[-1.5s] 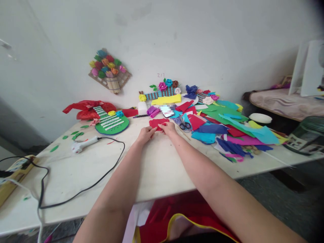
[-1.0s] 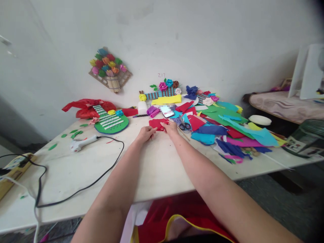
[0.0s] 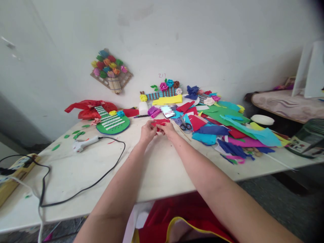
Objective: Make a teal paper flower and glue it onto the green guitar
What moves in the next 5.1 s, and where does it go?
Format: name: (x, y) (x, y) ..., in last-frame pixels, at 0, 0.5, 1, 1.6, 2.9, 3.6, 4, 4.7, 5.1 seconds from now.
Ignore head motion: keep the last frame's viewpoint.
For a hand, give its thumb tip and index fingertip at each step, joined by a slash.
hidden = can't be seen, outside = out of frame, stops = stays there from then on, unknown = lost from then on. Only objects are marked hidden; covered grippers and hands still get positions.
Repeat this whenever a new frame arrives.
left hand: (156, 128)/(156, 123) (158, 129)/(158, 125) (158, 129)/(154, 135) stops

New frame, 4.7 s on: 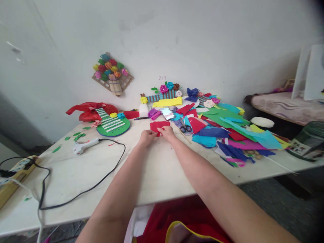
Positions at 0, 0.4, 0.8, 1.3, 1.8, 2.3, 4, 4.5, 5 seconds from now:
rolled red paper strip: (158, 135) (158, 135) (158, 135) (158, 133) (157, 133) (155, 134) (143, 126) (143, 131) (143, 128)
left hand: (158, 133)/(155, 137) (158, 133)/(154, 137) (159, 133)/(154, 137) (158, 131)/(151, 136) (158, 132)/(154, 134) (157, 133)/(153, 137) (140, 130)/(140, 132) (138, 134)/(138, 131) (150, 133)/(146, 130)
right hand: (157, 129)/(160, 133) (158, 127)/(161, 132) (160, 125)/(162, 131) (162, 122)/(163, 129) (156, 128)/(161, 132) (155, 131)/(159, 134) (163, 128)/(161, 128) (163, 129)/(161, 128) (163, 132)/(159, 133)

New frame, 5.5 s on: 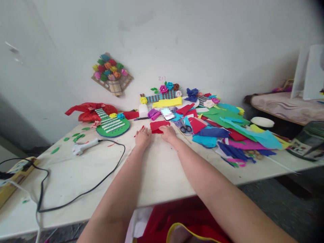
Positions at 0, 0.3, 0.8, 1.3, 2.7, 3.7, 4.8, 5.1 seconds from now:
red crepe paper square: (158, 126) (157, 127) (155, 129) (150, 126) (154, 131) (159, 131) (156, 133) (154, 134)
left hand: (151, 131)/(149, 128) (149, 130)/(149, 127) (148, 124)/(150, 125) (147, 128)/(147, 125) (148, 129)/(145, 123) (151, 131)/(155, 124) (152, 129)/(153, 128) (148, 128)/(150, 128)
right hand: (163, 133)/(158, 129) (164, 130)/(158, 125) (157, 133)/(150, 127) (162, 124)/(160, 123) (165, 126)/(160, 118) (166, 125)/(165, 125) (161, 126)/(164, 127) (159, 128)/(164, 130)

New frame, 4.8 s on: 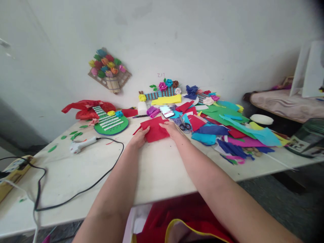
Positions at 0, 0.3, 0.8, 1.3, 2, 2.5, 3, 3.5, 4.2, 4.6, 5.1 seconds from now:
red crepe paper square: (155, 130) (153, 132) (154, 131) (154, 135) stops
left hand: (151, 127)/(152, 125) (147, 125)/(149, 126) (147, 126)/(150, 125) (145, 126)/(147, 127) (150, 133)/(150, 130) (149, 134)/(149, 132) (151, 132)/(152, 129) (151, 132)/(150, 134) (151, 132)/(151, 131) (149, 132)/(151, 128) (149, 130)/(151, 129)
right hand: (160, 123)/(163, 125) (158, 125)/(163, 128) (159, 125)/(162, 126) (157, 128)/(158, 128) (158, 130)/(157, 127) (160, 130)/(157, 129) (157, 129)/(157, 127) (157, 130)/(158, 129) (157, 130)/(156, 127) (159, 130)/(155, 126) (161, 126)/(157, 128)

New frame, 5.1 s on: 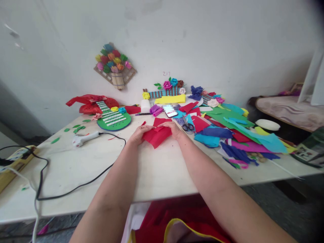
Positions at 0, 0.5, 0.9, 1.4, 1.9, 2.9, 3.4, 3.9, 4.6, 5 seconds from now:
red crepe paper square: (156, 136) (157, 135) (157, 136) (157, 136) (156, 137) (156, 137) (156, 139) (156, 138) (156, 129) (155, 127)
right hand: (164, 125)/(160, 126) (160, 125)/(160, 126) (159, 126)/(161, 128) (159, 125)/(161, 128) (157, 125)/(161, 130) (157, 127)/(162, 129) (157, 128)/(159, 130) (158, 127)/(159, 128) (164, 117)/(160, 122) (156, 124)/(156, 122)

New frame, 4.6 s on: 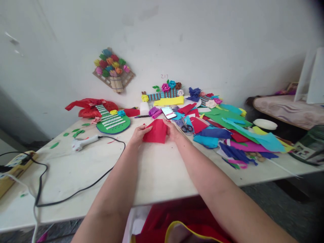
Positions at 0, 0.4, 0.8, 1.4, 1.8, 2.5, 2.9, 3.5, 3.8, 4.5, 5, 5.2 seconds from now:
left hand: (152, 127)/(150, 129) (152, 125)/(149, 128) (153, 125)/(151, 128) (153, 127)/(148, 132) (153, 128)/(151, 131) (152, 127)/(149, 129) (153, 125)/(150, 129) (153, 124)/(151, 128) (147, 121)/(149, 127) (152, 126)/(150, 130) stops
right hand: (163, 119)/(159, 124) (155, 126)/(155, 125) (155, 126)/(157, 123) (157, 127)/(160, 123) (155, 131)/(157, 127) (154, 133)/(155, 128) (153, 132)/(154, 128) (153, 132)/(154, 128) (154, 133)/(156, 128) (155, 128)/(155, 127) stops

